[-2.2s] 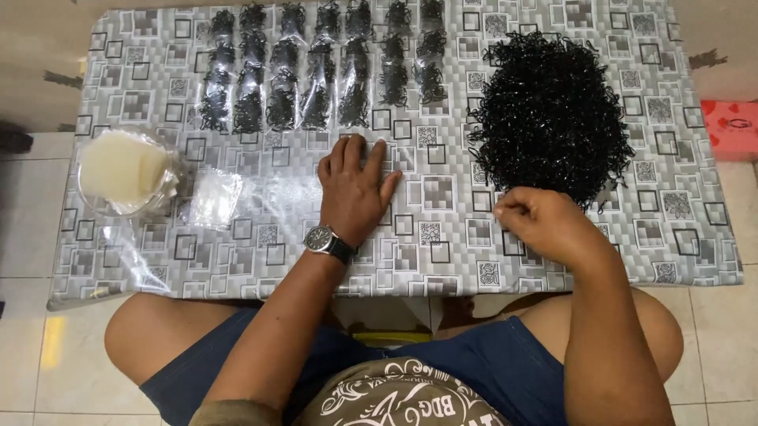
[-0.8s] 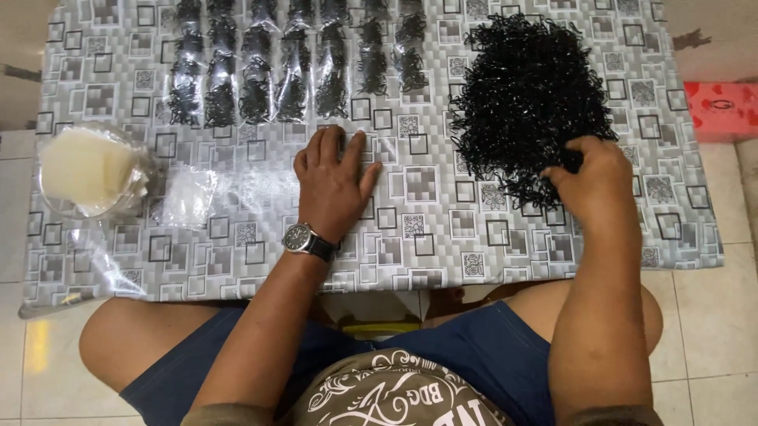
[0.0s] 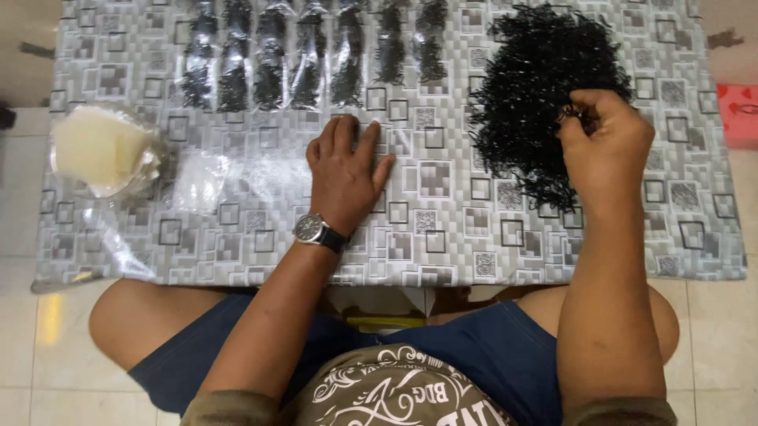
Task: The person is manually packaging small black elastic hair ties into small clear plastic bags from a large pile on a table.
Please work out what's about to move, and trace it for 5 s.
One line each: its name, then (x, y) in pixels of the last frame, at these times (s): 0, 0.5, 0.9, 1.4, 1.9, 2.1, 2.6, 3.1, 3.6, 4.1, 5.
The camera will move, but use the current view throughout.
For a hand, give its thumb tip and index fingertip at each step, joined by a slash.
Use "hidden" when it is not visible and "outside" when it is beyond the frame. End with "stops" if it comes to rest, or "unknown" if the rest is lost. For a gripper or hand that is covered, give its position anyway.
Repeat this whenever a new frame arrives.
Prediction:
small clear plastic bag: hidden hidden hidden hidden hidden (264, 178) (480, 148) (491, 166) (490, 159) (493, 165) (491, 155)
left hand: (390, 157)/(375, 127) (225, 169)/(196, 143) (226, 194)/(193, 174) (231, 191)/(207, 183) (190, 177)/(186, 177) (243, 167)/(237, 152) (469, 150)/(473, 143) (488, 163)/(492, 170) (485, 164)/(481, 178) (482, 160)/(474, 181) (484, 188)/(476, 121)
right hand: (569, 115)/(570, 96) (550, 118)/(553, 106) (576, 116)/(584, 95) (547, 140)/(552, 127) (554, 137)/(556, 125) (555, 129)/(560, 125) (539, 142)/(544, 130) (499, 155)/(502, 156) (498, 160)/(505, 158) (508, 152)/(510, 157) (509, 161)/(498, 156)

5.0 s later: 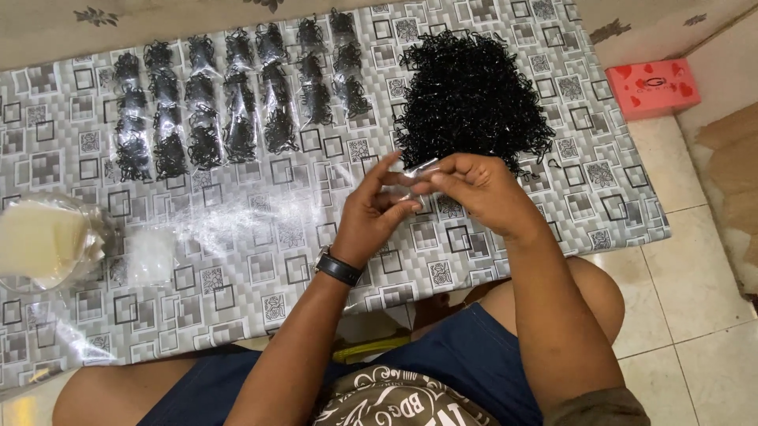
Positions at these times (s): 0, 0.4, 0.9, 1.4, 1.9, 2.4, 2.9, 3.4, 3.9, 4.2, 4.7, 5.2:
small clear plastic bag: (415, 176) (415, 181) (413, 182) (398, 174) (392, 170) (400, 167) (410, 170) (405, 170) (410, 147) (414, 148) (388, 158) (400, 157)
small bunch of black hair ties: hidden hidden hidden hidden hidden (464, 144) (417, 158) (410, 160) (419, 138) (424, 137) (379, 167) (386, 168)
left hand: (417, 207)/(396, 149) (430, 214)/(414, 158) (417, 201)/(408, 155) (403, 189)/(387, 151) (401, 186)/(378, 147) (406, 188)/(383, 148) (414, 192)/(392, 152) (413, 191)/(392, 150) (426, 169)/(404, 120) (427, 174)/(403, 126) (400, 177)/(374, 135) (410, 179)/(386, 136)
right hand: (430, 180)/(419, 177) (426, 184)/(406, 170) (425, 198)/(402, 175) (449, 162)/(443, 139) (471, 145)/(468, 135) (467, 141)/(468, 134) (422, 153)/(423, 146) (422, 161)/(417, 152) (426, 135)/(434, 129) (436, 126)/(429, 116) (439, 144)/(440, 141) (443, 125)/(450, 116)

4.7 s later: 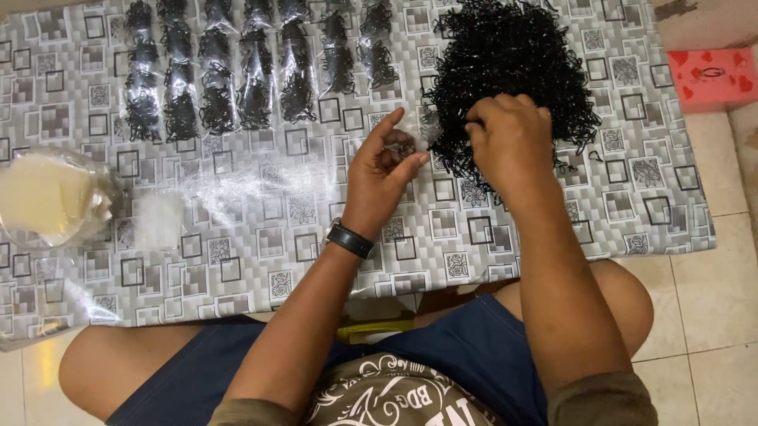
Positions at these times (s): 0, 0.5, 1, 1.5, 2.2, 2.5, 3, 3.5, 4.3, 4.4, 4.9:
small clear plastic bag: (413, 136) (426, 136) (425, 137) (419, 134) (390, 157) (366, 157) (320, 157) (370, 162) (393, 178) (393, 183) (399, 181)
small bunch of black hair ties: (403, 146) (410, 146) (411, 147) (408, 144) (386, 161) (366, 155) (321, 153) (374, 162) (390, 184) (389, 189) (395, 189)
left hand: (425, 158)/(400, 109) (435, 161)/(413, 111) (435, 162)/(414, 111) (435, 159)/(408, 103) (408, 171)/(371, 124) (387, 165)/(352, 132) (348, 166)/(306, 135) (385, 177)/(356, 139) (408, 194)/(380, 150) (425, 203)/(384, 146) (426, 197)/(391, 150)
right hand: (470, 124)/(471, 120) (479, 103)/(488, 93) (452, 118)/(450, 100) (445, 116)/(446, 94) (446, 138)/(436, 125) (398, 194)/(395, 186) (356, 209)/(356, 193) (459, 135)/(452, 129) (415, 157)/(413, 142) (416, 157)/(412, 144) (423, 159)/(419, 149)

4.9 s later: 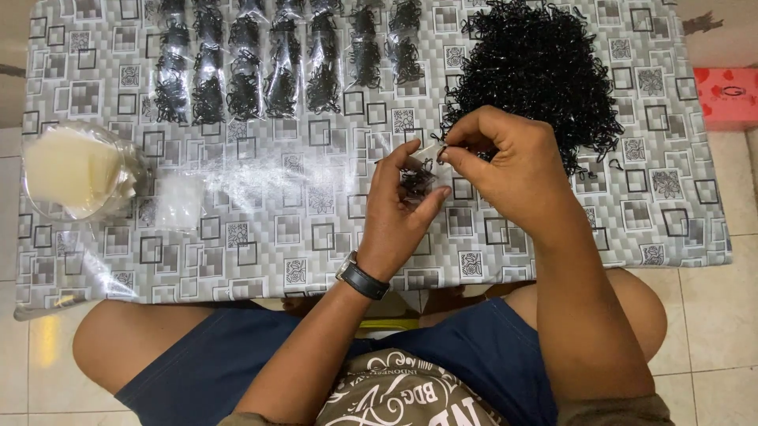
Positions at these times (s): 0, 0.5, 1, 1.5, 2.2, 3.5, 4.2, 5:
small clear plastic bag: (420, 174) (428, 174) (356, 155) (392, 162) (403, 167) (421, 168) (420, 167) (430, 170)
small bunch of black hair ties: (416, 181) (422, 179) (355, 159) (390, 166) (399, 171) (418, 173) (417, 170) (428, 173)
left hand: (446, 191)/(415, 143) (455, 190)/(422, 142) (381, 157)/(338, 118) (425, 170)/(389, 128) (431, 173)/(404, 134) (448, 184)/(424, 139) (449, 183)/(419, 138) (458, 188)/(431, 142)
right hand: (447, 153)/(446, 142) (463, 141)/(445, 135) (377, 203)/(376, 191) (507, 140)/(506, 126) (505, 109)/(509, 102) (488, 130)/(481, 118) (488, 119)/(487, 105) (464, 138)/(448, 118)

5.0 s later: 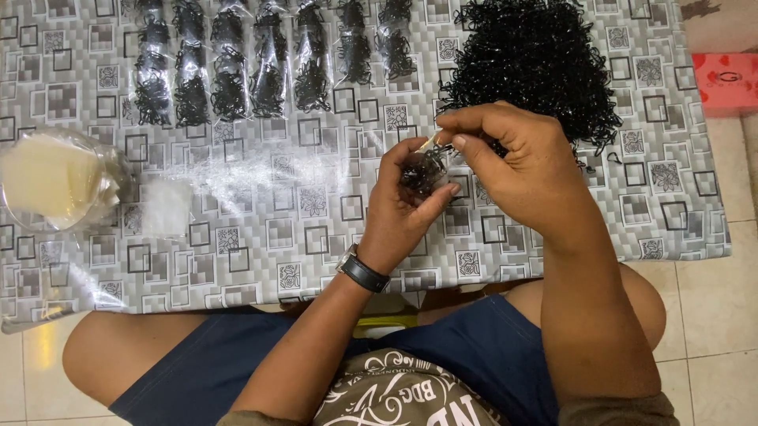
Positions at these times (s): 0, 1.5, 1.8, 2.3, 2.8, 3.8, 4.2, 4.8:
small clear plastic bag: (424, 170) (417, 165) (416, 169) (419, 168) (433, 178) (430, 173) (403, 165) (400, 170)
small bunch of black hair ties: (422, 174) (417, 164) (416, 167) (419, 167) (432, 176) (430, 173) (403, 164) (400, 168)
left hand: (453, 189)/(424, 141) (423, 176)/(417, 150) (419, 176)/(416, 157) (425, 179)/(418, 147) (434, 189)/(433, 156) (433, 193)/(433, 156) (412, 174)/(406, 142) (420, 187)/(410, 151)
right hand: (458, 138)/(441, 117) (476, 142)/(475, 128) (479, 139)/(473, 131) (473, 149)/(467, 138) (475, 145)/(468, 135) (464, 146)/(446, 128) (464, 163)/(456, 140) (472, 144)/(466, 140)

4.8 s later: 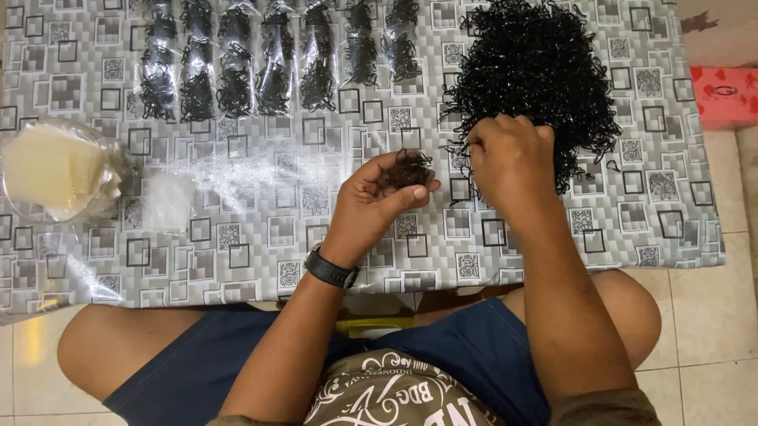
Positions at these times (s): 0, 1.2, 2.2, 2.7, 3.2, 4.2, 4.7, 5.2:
small clear plastic bag: (407, 172) (415, 176) (433, 189) (439, 191) (443, 190) (439, 185) (433, 182) (416, 171)
small bunch of black hair ties: (407, 170) (415, 175) (433, 187) (439, 190) (443, 189) (439, 184) (433, 181) (415, 170)
left hand: (427, 189)/(418, 154) (426, 194)/(425, 160) (445, 204)/(442, 172) (452, 208)/(450, 174) (450, 211)/(449, 179) (448, 207)/(447, 175) (443, 204)/(440, 170) (419, 179)/(417, 156)
right hand: (478, 149)/(472, 145) (517, 152)/(516, 148) (476, 150)/(476, 136) (464, 159)/(456, 148) (458, 160)/(450, 148) (455, 161)/(454, 148) (463, 149)/(447, 134) (443, 170)/(438, 165)

